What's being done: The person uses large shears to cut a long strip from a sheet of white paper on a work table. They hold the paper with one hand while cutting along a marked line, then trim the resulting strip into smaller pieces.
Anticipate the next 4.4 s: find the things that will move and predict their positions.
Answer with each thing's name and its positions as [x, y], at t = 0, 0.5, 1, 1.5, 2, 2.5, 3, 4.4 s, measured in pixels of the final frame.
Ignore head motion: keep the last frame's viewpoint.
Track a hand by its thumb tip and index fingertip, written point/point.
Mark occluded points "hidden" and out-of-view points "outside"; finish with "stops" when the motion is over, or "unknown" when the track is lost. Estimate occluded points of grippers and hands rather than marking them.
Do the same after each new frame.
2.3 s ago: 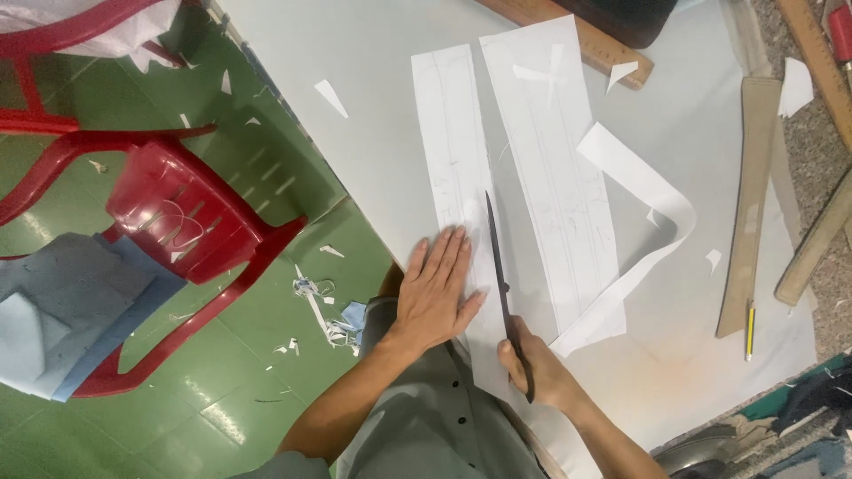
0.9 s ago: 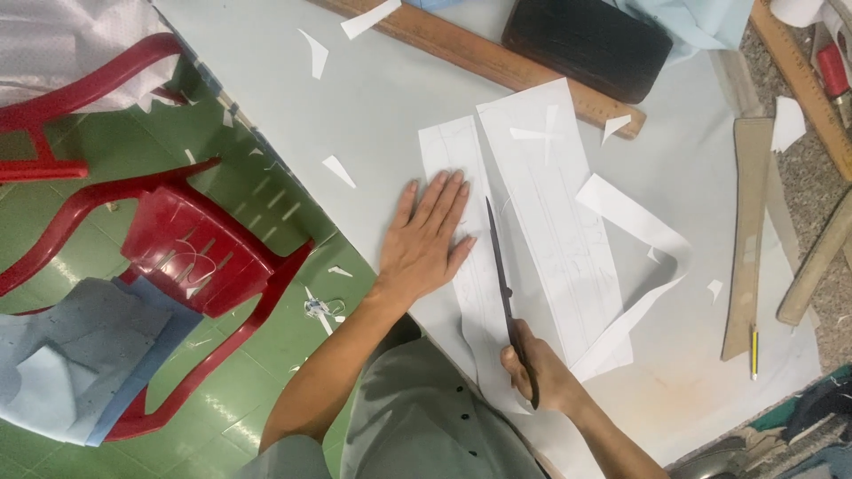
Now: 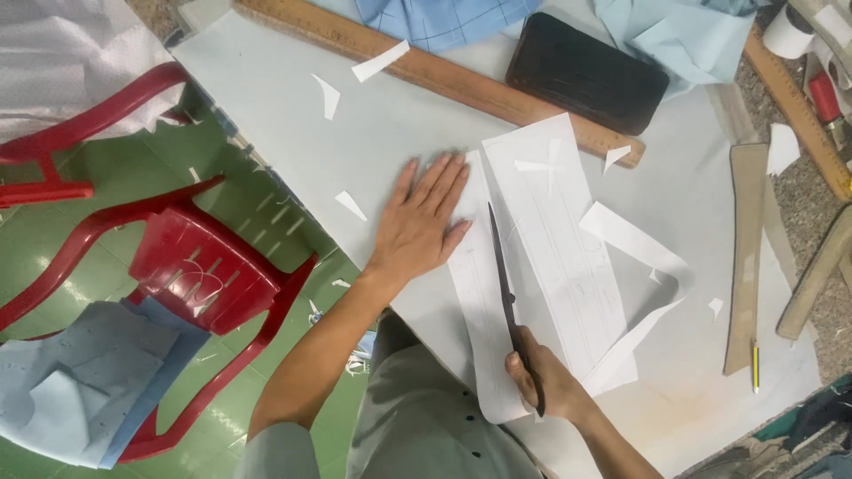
large black shears: [509, 299] [500, 267] [502, 265] [504, 265] [503, 253] [597, 302] [588, 375] [541, 454]
long white paper strip, slightly curved: [479, 282] [475, 274] [477, 273] [477, 273] [478, 274] [442, 227] [452, 250] [452, 250]
thin tapered white paper offcut: hidden hidden hidden hidden hidden [508, 288] [422, 286] [247, 296]
left hand: [469, 221]/[468, 167] [469, 220]/[466, 164] [470, 219]/[466, 163] [470, 220]/[466, 162] [471, 221]/[466, 163] [457, 178]/[437, 154] [384, 357]/[400, 364] [480, 416]/[487, 406]
right hand: [507, 358]/[499, 345] [489, 320]/[496, 326] [494, 314]/[503, 329] [502, 312]/[507, 328] [499, 299]/[509, 315] [565, 353]/[568, 336] [575, 431]/[570, 404] outside

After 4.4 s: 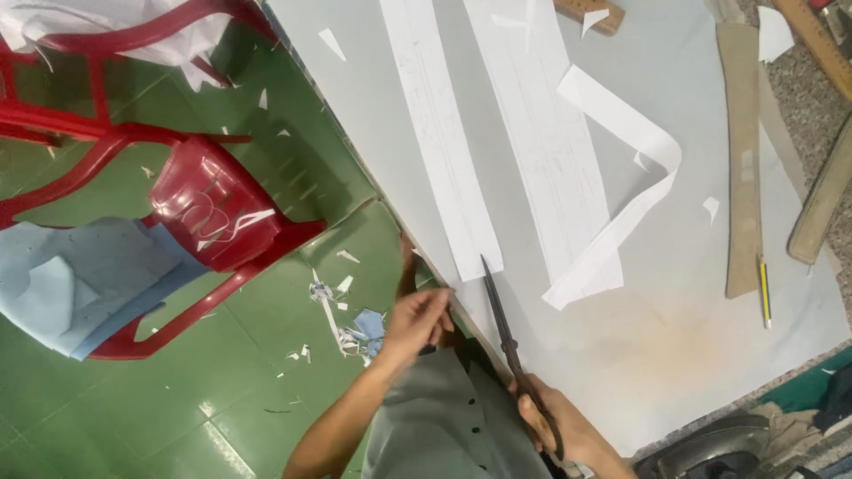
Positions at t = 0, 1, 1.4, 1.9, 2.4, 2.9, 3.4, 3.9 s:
large black shears: [509, 346] [489, 326] [494, 327] [499, 326] [509, 327] [501, 322] [497, 313] [485, 280]
long white paper strip, slightly curved: [438, 120] [445, 144] [446, 146] [445, 147] [445, 146] [449, 154] [449, 151] [446, 138]
left hand: [445, 294]/[456, 296] [463, 270]/[469, 284] [464, 270]/[468, 285] [464, 269]/[471, 280] [464, 272]/[468, 286] [452, 221]/[446, 185] [454, 221]/[442, 178] [454, 220]/[442, 177]
right hand: [518, 396]/[505, 400] [486, 376]/[475, 366] [495, 372]/[487, 373] [500, 370]/[498, 370] [515, 375]/[510, 375] [504, 373]/[498, 368] [497, 356]/[495, 356] [478, 324]/[482, 334]

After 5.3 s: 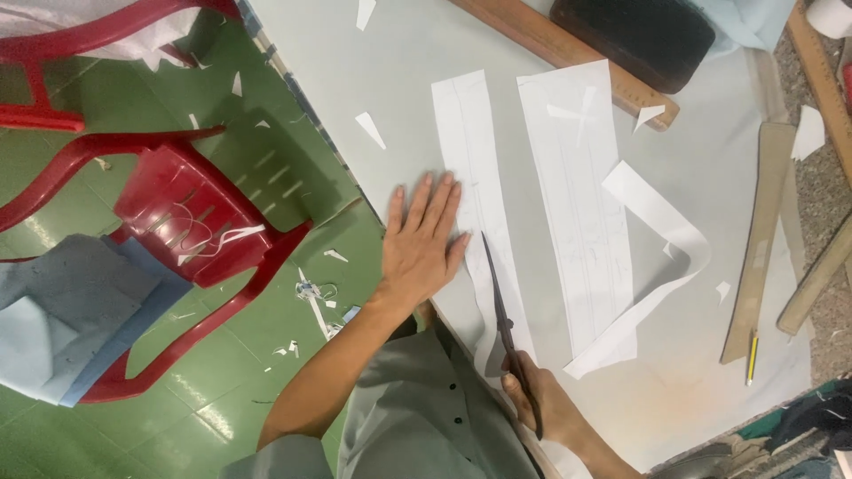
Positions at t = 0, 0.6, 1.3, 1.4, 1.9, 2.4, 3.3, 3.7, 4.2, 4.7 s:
large black shears: [503, 325] [494, 290] [490, 270] [488, 266] [491, 263] [478, 211] [489, 210] [490, 198] [485, 192] [485, 200]
long white paper strip, slightly curved: [482, 226] [483, 233] [486, 228] [488, 225] [490, 221] [492, 221] [502, 217] stops
left hand: [469, 233]/[459, 183] [468, 230]/[459, 182] [451, 152]/[449, 98] [450, 151]/[450, 96] [451, 146]/[450, 94] [451, 151]/[450, 97] [453, 149]/[449, 93] [452, 150]/[448, 94] [452, 152]/[447, 95] [456, 159]/[449, 102]
right hand: [500, 378]/[499, 376] [488, 341]/[493, 352] [487, 323]/[490, 330] [482, 320]/[478, 316] [485, 313]/[484, 322] [465, 262]/[477, 279] [483, 254]/[488, 272] [489, 244]/[491, 260] [484, 242]/[482, 248] [483, 243]/[489, 257]

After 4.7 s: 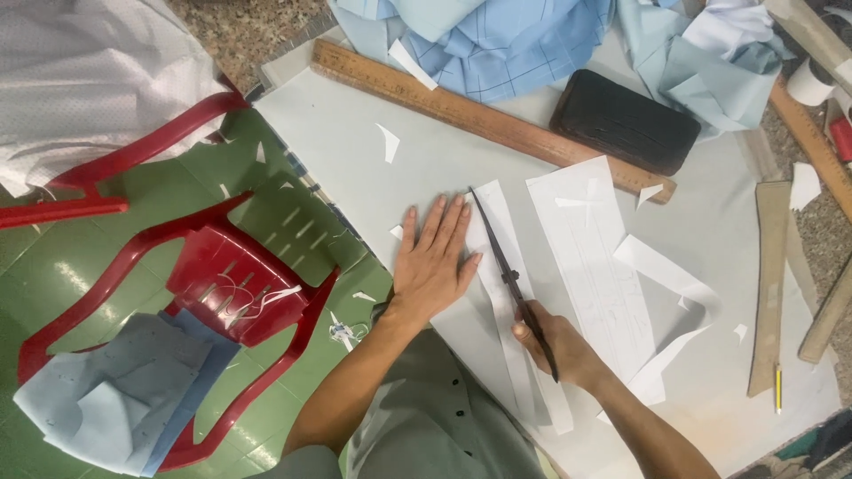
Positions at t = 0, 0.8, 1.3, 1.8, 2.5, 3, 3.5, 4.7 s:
large black shears: [510, 277] [689, 409] [622, 438] [612, 408] [585, 475] [570, 466] [572, 465] [569, 441]
long white paper strip, slightly curved: [527, 295] [513, 315] [588, 433] [526, 288] [528, 297] [532, 318] stops
straight narrow white paper strip: [502, 311] [443, 209] stops
left hand: [482, 255]/[470, 206] [554, 388]/[555, 394] [615, 390]/[616, 363] [538, 281]/[511, 251] [550, 429]/[553, 423] [555, 424]/[558, 435] [553, 424]/[558, 432] [547, 430]/[536, 448]
right hand: [513, 321]/[518, 326] [636, 440]/[658, 425] outside/[607, 475] [597, 458]/[590, 438] outside outside outside outside/[561, 474]

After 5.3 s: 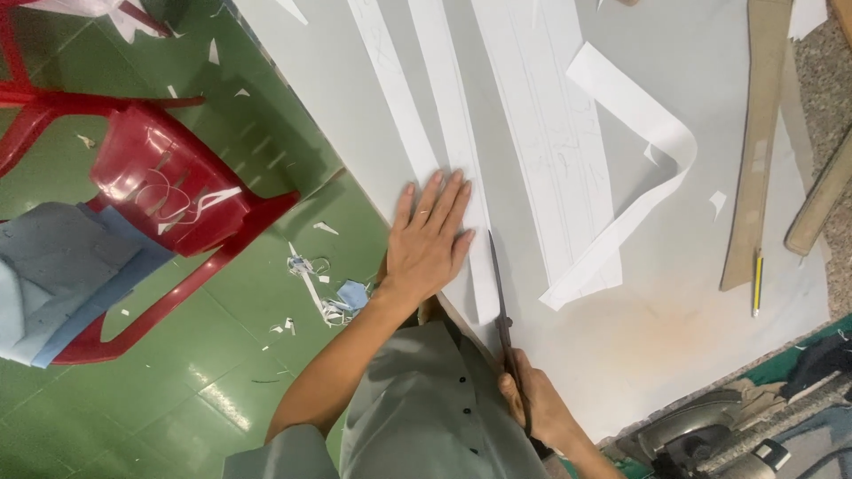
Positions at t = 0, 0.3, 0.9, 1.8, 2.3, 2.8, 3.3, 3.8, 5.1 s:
large black shears: [503, 322] [506, 325] [498, 286] [489, 250] [487, 226] [482, 202] [476, 171] [475, 169] [465, 119]
long white paper strip, slightly curved: [461, 149] [459, 143] [456, 131] [454, 128] [453, 125] [450, 118] [454, 130] [449, 121] [434, 93]
left hand: [473, 229]/[469, 182] [472, 228]/[467, 181] [470, 225]/[466, 179] [452, 132]/[442, 73] [450, 130]/[442, 70] [449, 126]/[442, 69] [449, 133]/[443, 78] [426, 36]/outside [426, 28]/outside
right hand: [500, 372]/[506, 383] [502, 375]/[497, 369] [489, 336]/[493, 338] [483, 302]/[479, 297] [481, 276]/[479, 279] [470, 248]/[475, 259] [470, 211]/[472, 235] [466, 218]/[468, 227] [455, 160]/[461, 181]

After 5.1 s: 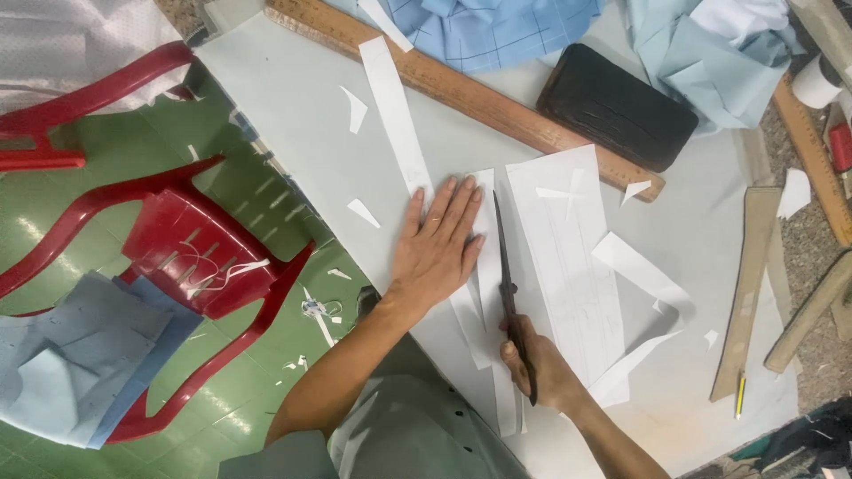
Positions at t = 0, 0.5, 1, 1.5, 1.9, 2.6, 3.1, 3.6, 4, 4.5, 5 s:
large black shears: [507, 289] [511, 289] [517, 272] [624, 396] outside outside outside outside outside outside outside
long white paper strip, slightly curved: [490, 297] [490, 298] [495, 307] [526, 369] outside outside outside outside outside outside outside
left hand: [482, 237]/[481, 189] [483, 237]/[480, 189] [484, 241]/[480, 192] [533, 301]/[544, 287] outside outside outside outside outside outside outside
right hand: [503, 340]/[501, 336] [510, 343]/[503, 336] [509, 321]/[509, 328] [575, 440]/[602, 418] outside outside outside outside outside outside outside

